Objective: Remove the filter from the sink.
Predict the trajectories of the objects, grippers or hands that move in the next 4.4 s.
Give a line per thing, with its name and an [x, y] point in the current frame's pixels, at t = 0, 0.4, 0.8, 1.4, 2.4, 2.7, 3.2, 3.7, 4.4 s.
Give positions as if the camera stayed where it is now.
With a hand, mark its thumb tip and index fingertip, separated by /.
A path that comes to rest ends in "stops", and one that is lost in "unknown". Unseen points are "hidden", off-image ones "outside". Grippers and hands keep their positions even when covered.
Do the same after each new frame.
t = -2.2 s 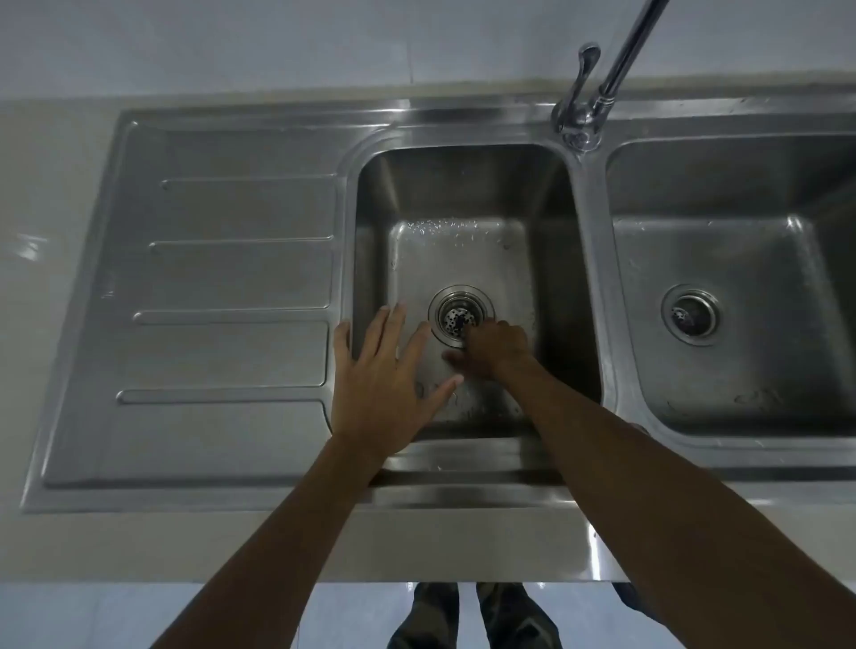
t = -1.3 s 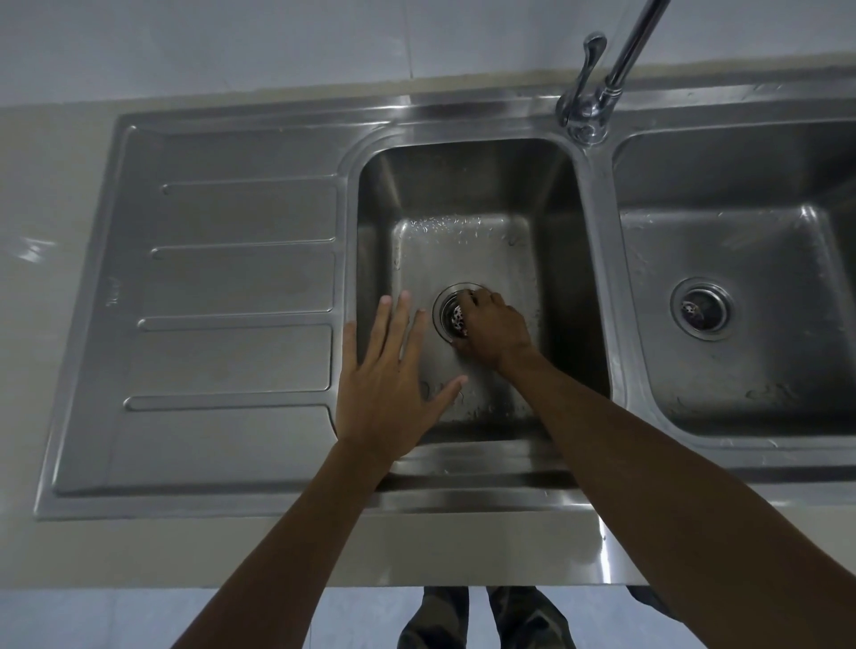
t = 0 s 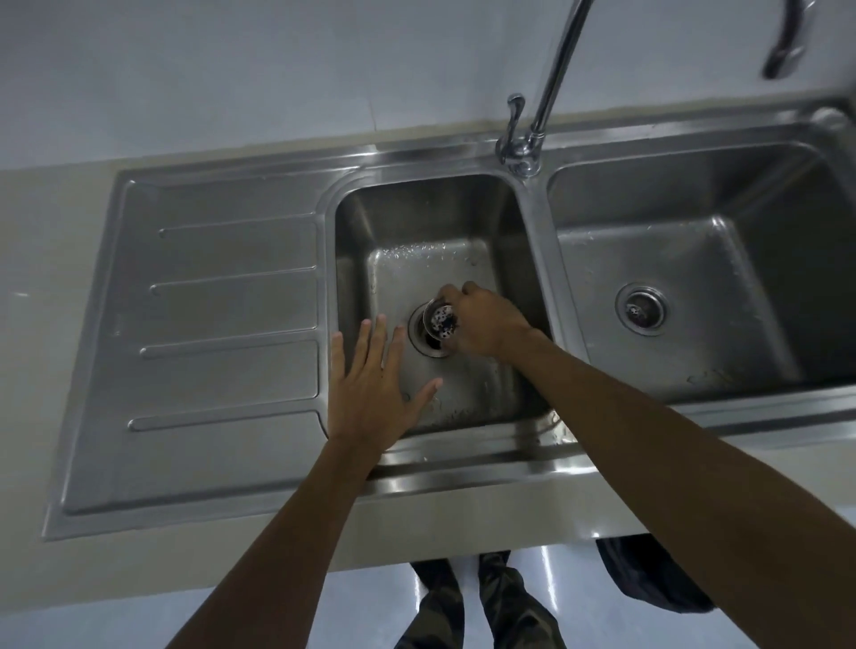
round perforated metal sink strainer: [441, 320] [597, 271] [666, 336] [644, 337] [638, 340] [638, 340] [638, 340] [638, 340] hidden
round perforated metal sink strainer: [642, 310] [642, 310] [642, 310] [642, 310] [649, 307] [654, 306] [666, 361] [658, 362] [667, 364]
left hand: [438, 377]/[395, 326] [569, 350]/[518, 277] [665, 362]/[623, 290] [657, 356]/[624, 291] [652, 351]/[625, 294] [654, 350]/[626, 296] [665, 351]/[631, 298] [657, 352]/[632, 301] [838, 324]/[782, 257]
right hand: [445, 346]/[444, 296] [562, 306]/[579, 238] [633, 361]/[648, 312] [619, 363]/[632, 322] [665, 328]/[670, 325] [667, 328]/[673, 302] [677, 370]/[680, 325] [669, 370]/[672, 331] [814, 317]/[852, 276]

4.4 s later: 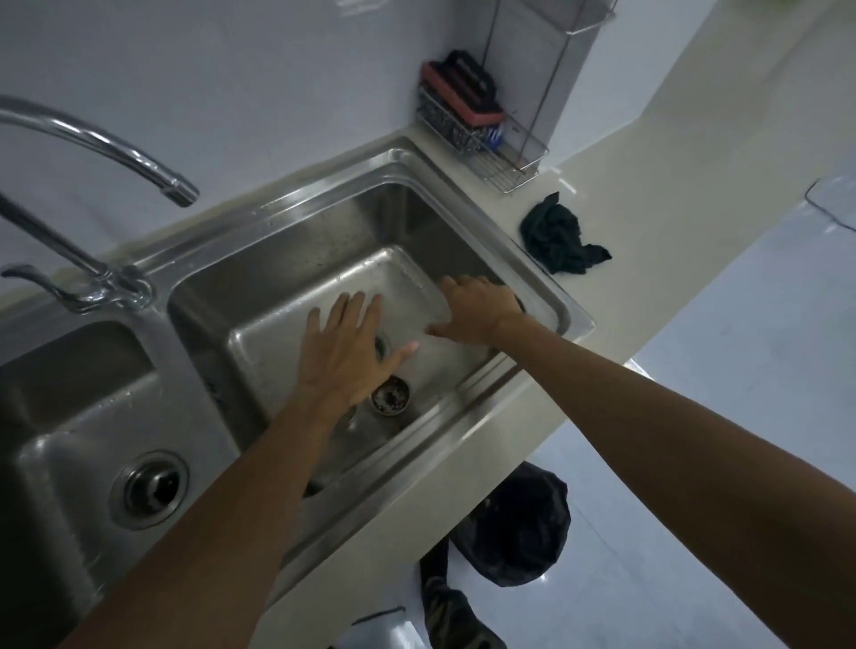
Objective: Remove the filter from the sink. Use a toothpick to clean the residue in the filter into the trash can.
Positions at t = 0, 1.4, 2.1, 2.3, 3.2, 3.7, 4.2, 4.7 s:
round perforated metal sink strainer: hidden hidden [353, 379] [369, 351] [617, 530] [525, 523] [517, 523] [511, 520]
thin red toothpick stick: hidden [429, 271] [398, 353] [423, 332] [665, 565] [532, 548] [533, 539] [525, 533]
left hand: [414, 340]/[375, 294] [390, 362]/[353, 331] [361, 400]/[346, 354] [383, 379]/[361, 317] [624, 553]/[616, 504] [523, 543]/[528, 504] [511, 541]/[518, 503] [507, 538]/[511, 502]
right hand: [425, 327]/[443, 279] [446, 282]/[440, 270] [401, 355]/[404, 351] [434, 331]/[438, 325] [674, 575]/[672, 565] [535, 562]/[533, 552] [535, 551]/[538, 544] [521, 544]/[527, 537]

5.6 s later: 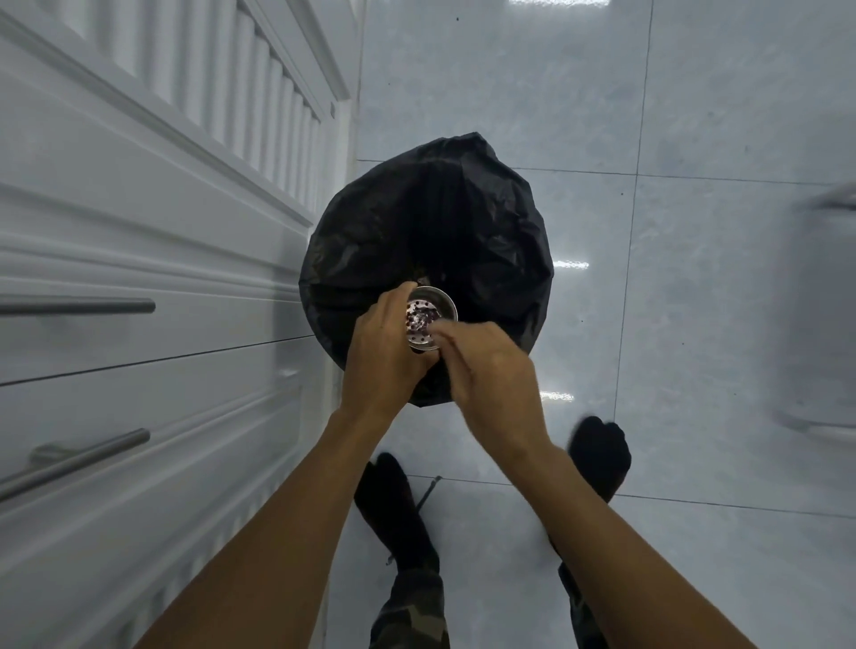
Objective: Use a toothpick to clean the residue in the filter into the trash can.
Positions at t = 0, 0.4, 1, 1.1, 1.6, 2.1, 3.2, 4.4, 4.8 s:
thin red toothpick stick: [431, 327] [461, 305] [456, 303] [454, 318] [464, 291] [432, 324] [443, 310] [461, 305] [447, 317]
left hand: [445, 340]/[407, 289] [446, 338]/[411, 285] [435, 343]/[416, 280] [435, 343]/[416, 279] [450, 328]/[418, 274] [441, 335]/[407, 277] [444, 344]/[417, 271] [436, 347]/[419, 281] [424, 348]/[400, 286]
right hand: [443, 351]/[437, 332] [475, 321]/[471, 303] [471, 328]/[467, 304] [465, 337]/[461, 316] [479, 306]/[477, 288] [445, 352]/[442, 326] [462, 338]/[458, 316] [470, 323]/[468, 301] [463, 341]/[461, 319]

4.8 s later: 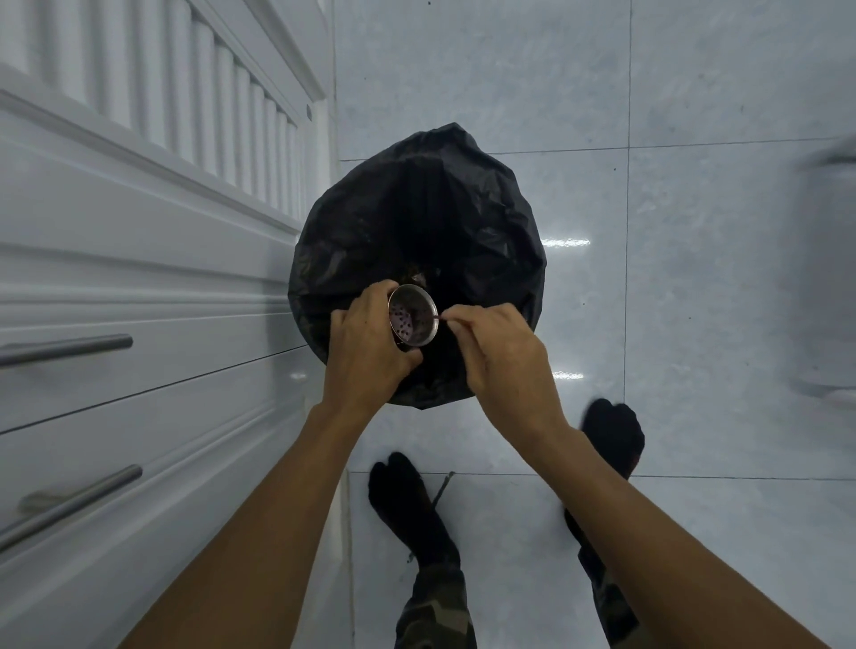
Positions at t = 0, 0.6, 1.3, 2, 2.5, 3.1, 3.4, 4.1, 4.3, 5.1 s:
round perforated metal sink strainer: [412, 316] [406, 320] [387, 313] [397, 310] [412, 313] [411, 240] [398, 62] hidden hidden outside
thin red toothpick stick: [439, 317] [432, 320] [415, 318] [434, 314] [450, 310] [534, 143] hidden hidden hidden hidden
left hand: [420, 349]/[390, 288] [414, 354]/[390, 293] [409, 349]/[372, 278] [411, 347]/[384, 279] [431, 347]/[398, 284] [437, 268]/[332, 144] unknown
right hand: [457, 341]/[453, 318] [450, 342]/[446, 323] [433, 333]/[427, 313] [450, 322]/[449, 310] [470, 312]/[466, 300] [652, 130]/[602, 122] unknown

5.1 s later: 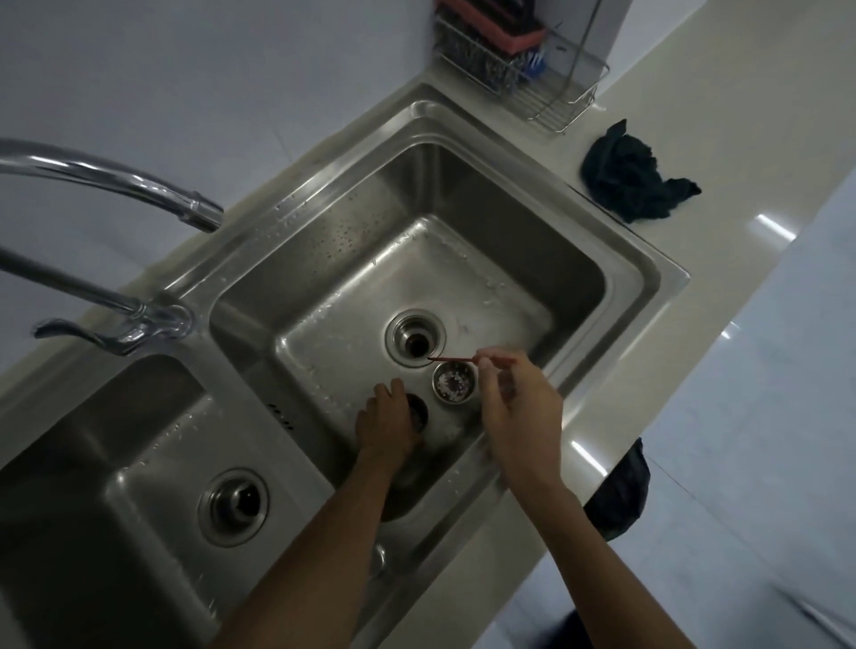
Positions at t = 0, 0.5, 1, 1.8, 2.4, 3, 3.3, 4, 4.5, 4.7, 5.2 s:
round perforated metal sink strainer: [415, 413] [390, 414] [390, 414] hidden hidden hidden hidden hidden hidden hidden hidden
round perforated metal sink strainer: [453, 381] [454, 379] [467, 334] [707, 490] [579, 498] [575, 497] [571, 491] [567, 492] stops
thin red toothpick stick: [468, 360] [481, 351] [582, 368] [789, 547] [612, 512] [608, 510] [601, 513] [601, 504] [595, 509] stops
left hand: [424, 435]/[399, 387] [471, 401]/[446, 351] [490, 375]/[469, 310] [722, 527]/[736, 472] [585, 520]/[588, 482] [581, 516]/[582, 479] [575, 514]/[580, 475] stops
right hand: [485, 361]/[479, 352] [500, 352]/[496, 344] [613, 378]/[602, 368] [802, 562]/[797, 550] [618, 527]/[616, 518] [612, 520]/[609, 510] [606, 523]/[606, 512] [604, 516]/[606, 505] [599, 517]/[597, 509] stops

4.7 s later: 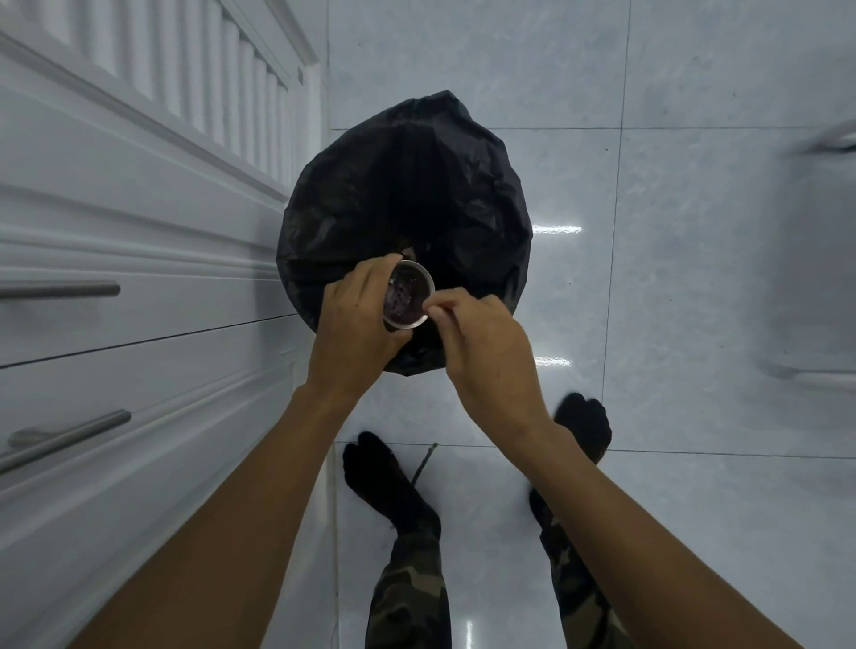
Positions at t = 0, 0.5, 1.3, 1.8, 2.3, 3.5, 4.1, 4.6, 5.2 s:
round perforated metal sink strainer: [407, 293] [416, 295] [425, 297] [422, 300] [424, 300] [415, 291] [404, 298] [404, 292] [402, 289]
thin red toothpick stick: [424, 308] [440, 296] [448, 291] [438, 304] [437, 305] [448, 281] [430, 299] [426, 278] [422, 306]
left hand: [417, 326]/[388, 266] [426, 323]/[400, 263] [442, 322]/[404, 267] [439, 328]/[403, 271] [441, 327]/[405, 271] [429, 316]/[401, 261] [417, 322]/[388, 263] stops
right hand: [439, 307]/[434, 296] [451, 311]/[446, 293] [459, 313]/[459, 296] [453, 317]/[454, 298] [453, 316]/[453, 301] [464, 289]/[459, 275] [441, 290]/[438, 278] [443, 278]/[439, 265] [439, 302]/[435, 290]

